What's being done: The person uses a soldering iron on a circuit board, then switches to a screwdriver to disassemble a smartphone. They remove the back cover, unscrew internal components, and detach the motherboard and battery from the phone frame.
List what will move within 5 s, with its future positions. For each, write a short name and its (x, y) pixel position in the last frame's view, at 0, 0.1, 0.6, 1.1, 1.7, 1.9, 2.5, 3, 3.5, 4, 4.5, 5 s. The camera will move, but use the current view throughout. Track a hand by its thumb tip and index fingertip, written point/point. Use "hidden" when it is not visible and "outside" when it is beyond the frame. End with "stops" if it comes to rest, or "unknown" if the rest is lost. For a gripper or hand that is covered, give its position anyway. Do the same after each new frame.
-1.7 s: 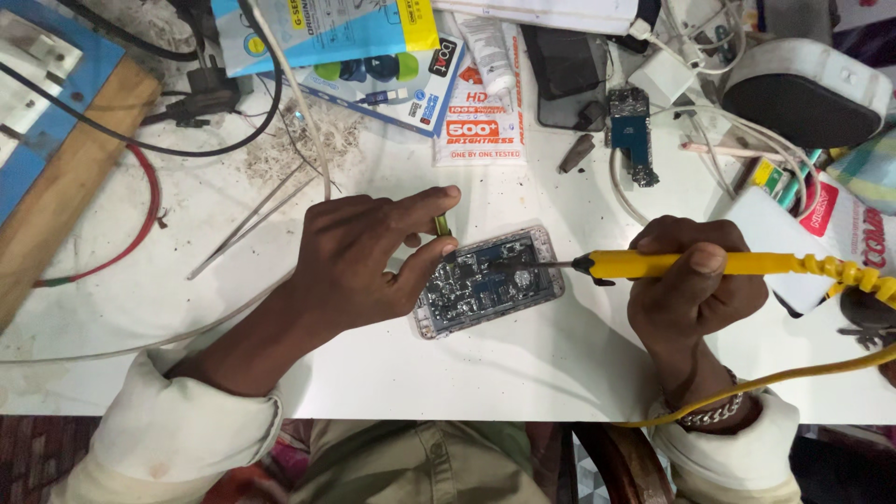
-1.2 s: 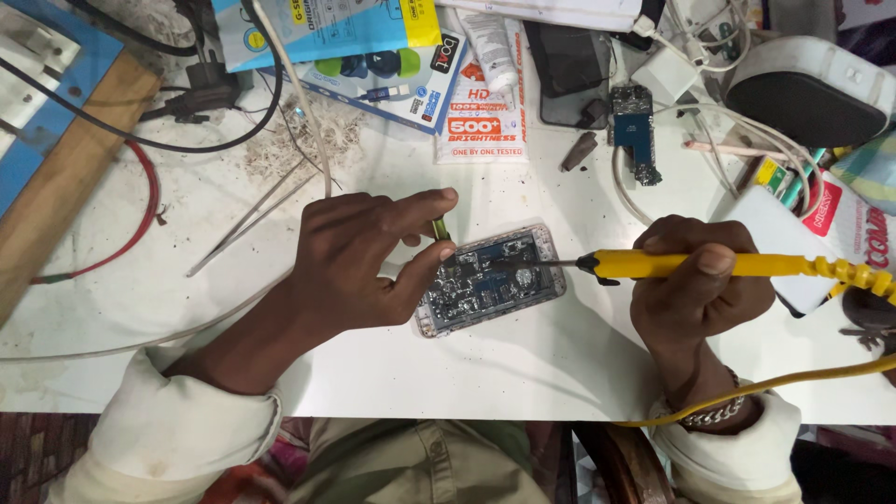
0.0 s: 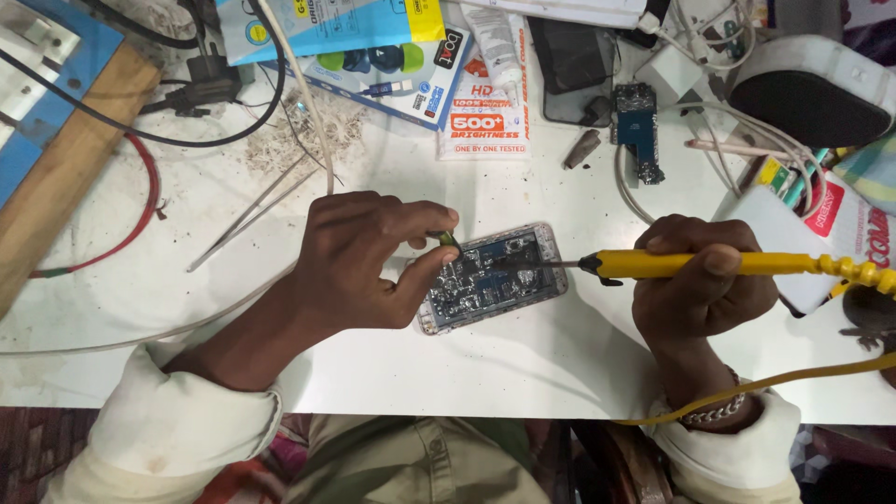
black and green screwdriver: (448, 241) (447, 243) (448, 245) (449, 244) (450, 243) (440, 225) (445, 218) hidden hidden hidden hidden hidden
left hand: (452, 251)/(442, 226) (450, 251)/(442, 228) (453, 254)/(443, 230) (455, 254)/(443, 227) (450, 252)/(439, 233) (440, 230)/(438, 206) (462, 261)/(458, 196) (454, 326)/(488, 227) (451, 301)/(484, 231) (447, 317)/(485, 239) (448, 321)/(485, 245) (446, 308)/(487, 243)
right hand: (730, 264)/(672, 250) (728, 263)/(674, 248) (726, 262)/(670, 246) (722, 257)/(670, 244) (720, 255)/(658, 250) (721, 254)/(661, 255) (748, 265)/(683, 243) (733, 275)/(680, 256) (737, 264)/(682, 248) (726, 259)/(665, 253) (720, 259)/(661, 257) (730, 257)/(672, 253)

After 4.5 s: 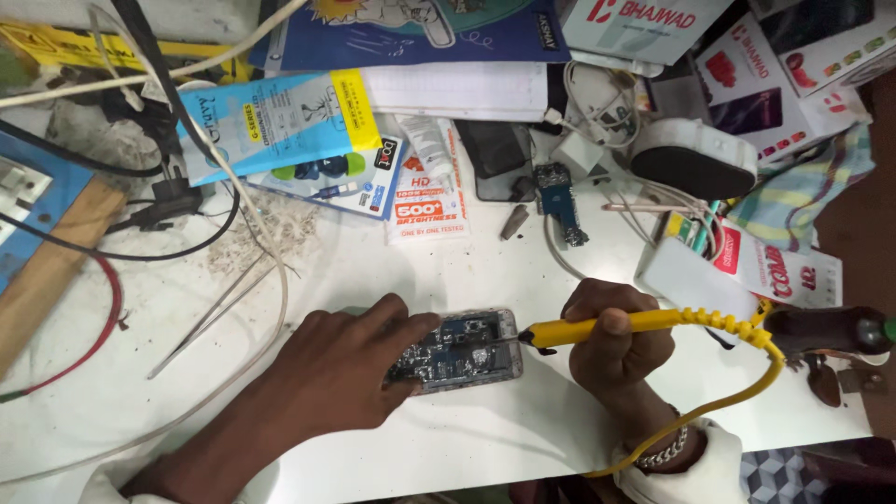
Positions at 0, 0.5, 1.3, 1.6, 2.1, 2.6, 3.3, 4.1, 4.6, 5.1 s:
black and green screwdriver: hidden hidden (366, 310) (385, 312) (385, 314) (387, 315) (385, 306) (387, 315) (387, 314) (397, 334)
left hand: (409, 397)/(435, 320) (406, 385)/(436, 318) (389, 316)/(375, 261) (406, 328)/(405, 272) (403, 328)/(408, 277) (407, 329)/(409, 277) (402, 323)/(404, 269) (400, 329)/(398, 274) (400, 323)/(395, 269) (423, 359)/(420, 295)
right hand: (618, 310)/(581, 313) (625, 308)/(589, 308) (612, 303)/(578, 304) (616, 303)/(580, 304) (629, 311)/(587, 305) (615, 307)/(578, 296) (606, 298)/(571, 295) (607, 321)/(569, 310) stops

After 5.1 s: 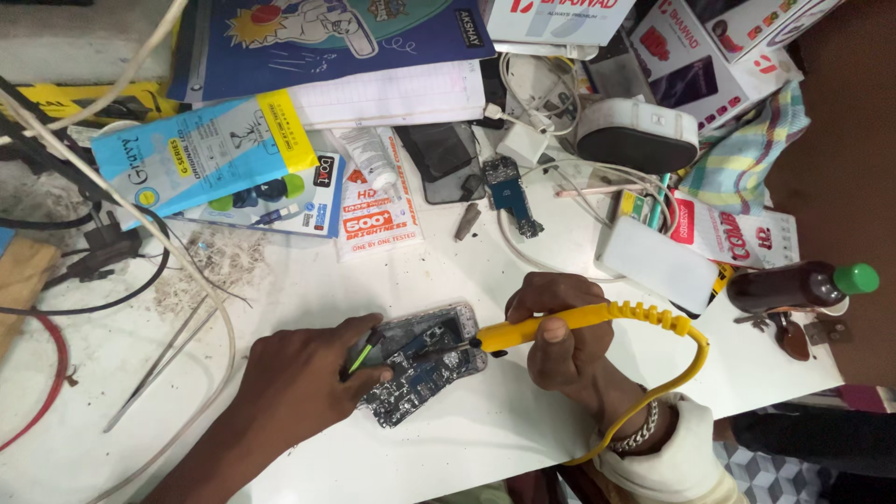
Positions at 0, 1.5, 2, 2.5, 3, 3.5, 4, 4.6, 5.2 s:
yellow soldering iron: (540, 326) (535, 331) (532, 331) (532, 336) (530, 335) (531, 333) (530, 330) (531, 326) (615, 266)
opened phone with blue circuit board: (417, 361) (409, 362) (409, 362) (409, 362) (409, 362) (409, 362) (409, 362) (409, 362) (396, 351)
black and green screwdriver: (361, 356) (325, 364) (339, 361) (338, 368) (333, 356) (335, 356) (336, 359) (338, 358) (344, 314)
left hand: (389, 377)/(380, 313) (364, 377)/(352, 359) (371, 373)/(367, 359) (373, 380)/(363, 364) (366, 369)/(357, 358) (371, 372)/(361, 355) (370, 370)/(362, 357) (377, 376)/(363, 359) (355, 365)/(383, 351)
right hand: (552, 317)/(521, 309) (543, 319)/(523, 309) (542, 318)/(522, 310) (545, 322)/(525, 317) (549, 324)/(534, 312) (567, 325)/(538, 310) (563, 315)/(536, 302) (558, 313)/(532, 297) (668, 276)/(627, 242)

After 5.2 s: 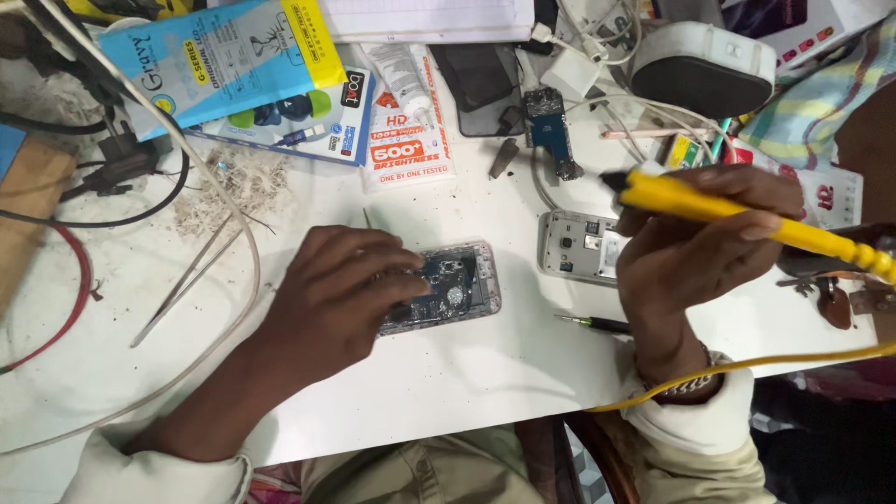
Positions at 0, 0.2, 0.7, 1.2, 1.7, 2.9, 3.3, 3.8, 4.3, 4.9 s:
yellow soldering iron: (707, 210) (751, 186) outside (733, 106) (738, 134) (749, 187) (742, 166) stops
opened phone with blue circuit board: (427, 288) (431, 288) (279, 199) (209, 197) stops
black and green screwdriver: (378, 244) (403, 274) (301, 233) (190, 189) stops
white smartphone without back cover: (595, 249) (595, 249) (595, 249) (595, 249) (600, 242) (462, 234) (457, 233) (466, 253) (467, 262) (467, 276)
black and green screwdriver: (605, 325) (605, 325) (605, 325) (605, 325) (605, 325) (605, 325) (606, 340) (641, 279) (647, 170) (567, 187)
left hand: (384, 300)/(415, 287) (405, 318)/(447, 300) (251, 230)/(257, 197) (312, 242)/(344, 205) (588, 352)/(624, 244) (465, 276)/(479, 241) (470, 290)/(484, 247) (469, 293)/(477, 248) (474, 307)/(461, 216) (432, 300)/(481, 217)
right hand: (761, 230)/(708, 188) (790, 222)/(771, 159) (880, 135)/(885, 113) (742, 113)/(735, 82) (735, 134)/(741, 98) (755, 190)/(751, 151) (596, 361)/(595, 312) (667, 260)/(658, 236) (634, 177)/(600, 198) (541, 211)/(598, 136)

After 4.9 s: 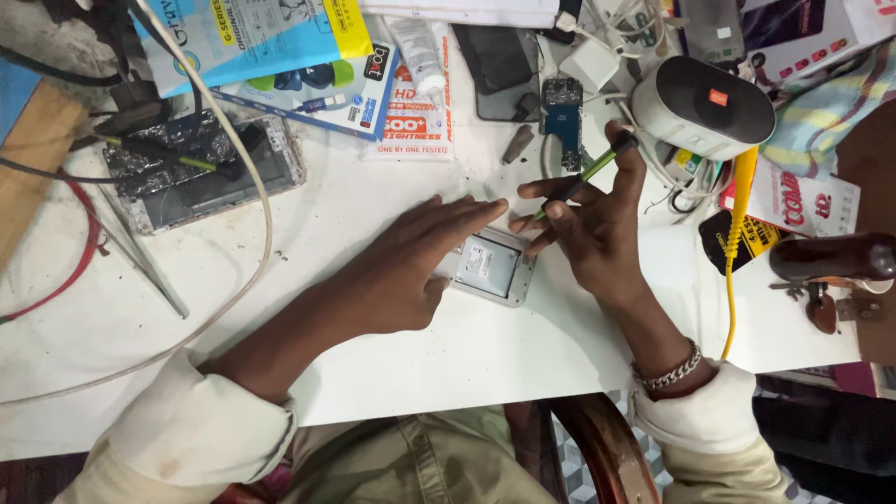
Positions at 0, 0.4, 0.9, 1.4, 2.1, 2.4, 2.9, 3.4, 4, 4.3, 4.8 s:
black and green screwdriver: (582, 178) (582, 179) (583, 184) (586, 185) (587, 183) (575, 184) (561, 189) (561, 199) (555, 209) (555, 213) (549, 216)
left hand: (440, 284)/(498, 202) (437, 287)/(472, 180) (422, 264)/(494, 191) (457, 285)/(470, 181) (449, 256)/(447, 178) (451, 250)/(460, 179) (462, 268)/(466, 197) (464, 260)/(470, 194) (462, 261)/(453, 192) stops
right hand: (554, 200)/(617, 129) (555, 203)/(616, 133) (557, 202)/(619, 137) (555, 203)/(611, 141) (570, 193)/(574, 168) (562, 196)/(600, 146) (548, 206)/(599, 141) (546, 215)/(603, 159) (529, 225)/(590, 179) (533, 228)/(591, 183) (522, 237)/(575, 187)

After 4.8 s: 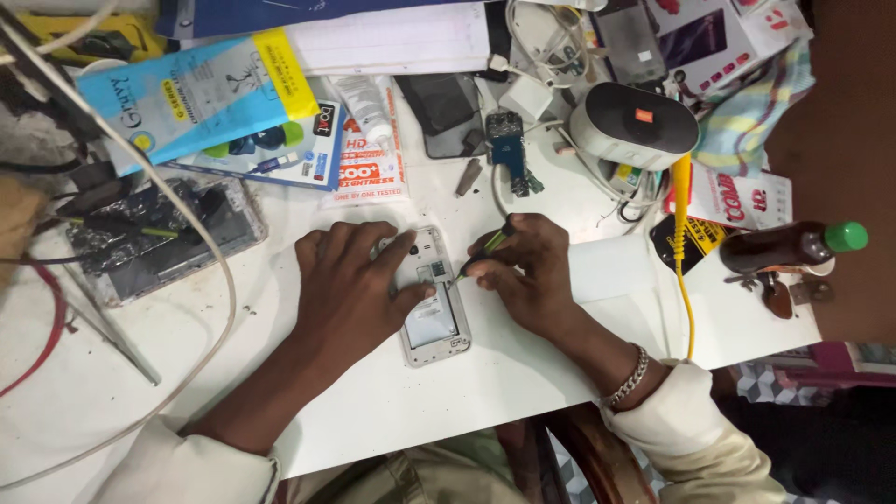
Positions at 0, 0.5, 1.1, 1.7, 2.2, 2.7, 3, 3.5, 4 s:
white smartphone without back cover: (430, 297) (432, 297) (432, 308) (423, 308) (425, 308) (426, 307) (425, 308) (425, 303) (370, 252)
black and green screwdriver: (487, 248) (479, 253) (477, 276) (442, 327) (463, 262) (467, 248) (465, 249) (548, 262) (644, 230)
left hand: (427, 294)/(410, 235) (430, 297)/(413, 238) (424, 301)/(419, 255) (426, 305)/(424, 248) (420, 297)/(415, 253) (421, 297)/(414, 253) (421, 299)/(414, 255) (421, 297)/(422, 253) (454, 303)/(456, 264)
right hand: (478, 267)/(517, 217) (474, 270)/(500, 226) (458, 292)/(485, 259) (428, 336)/(433, 339) (463, 273)/(478, 228) (469, 257)/(484, 206) (469, 256)/(484, 206) (541, 271)/(593, 246) (649, 232)/(683, 204)

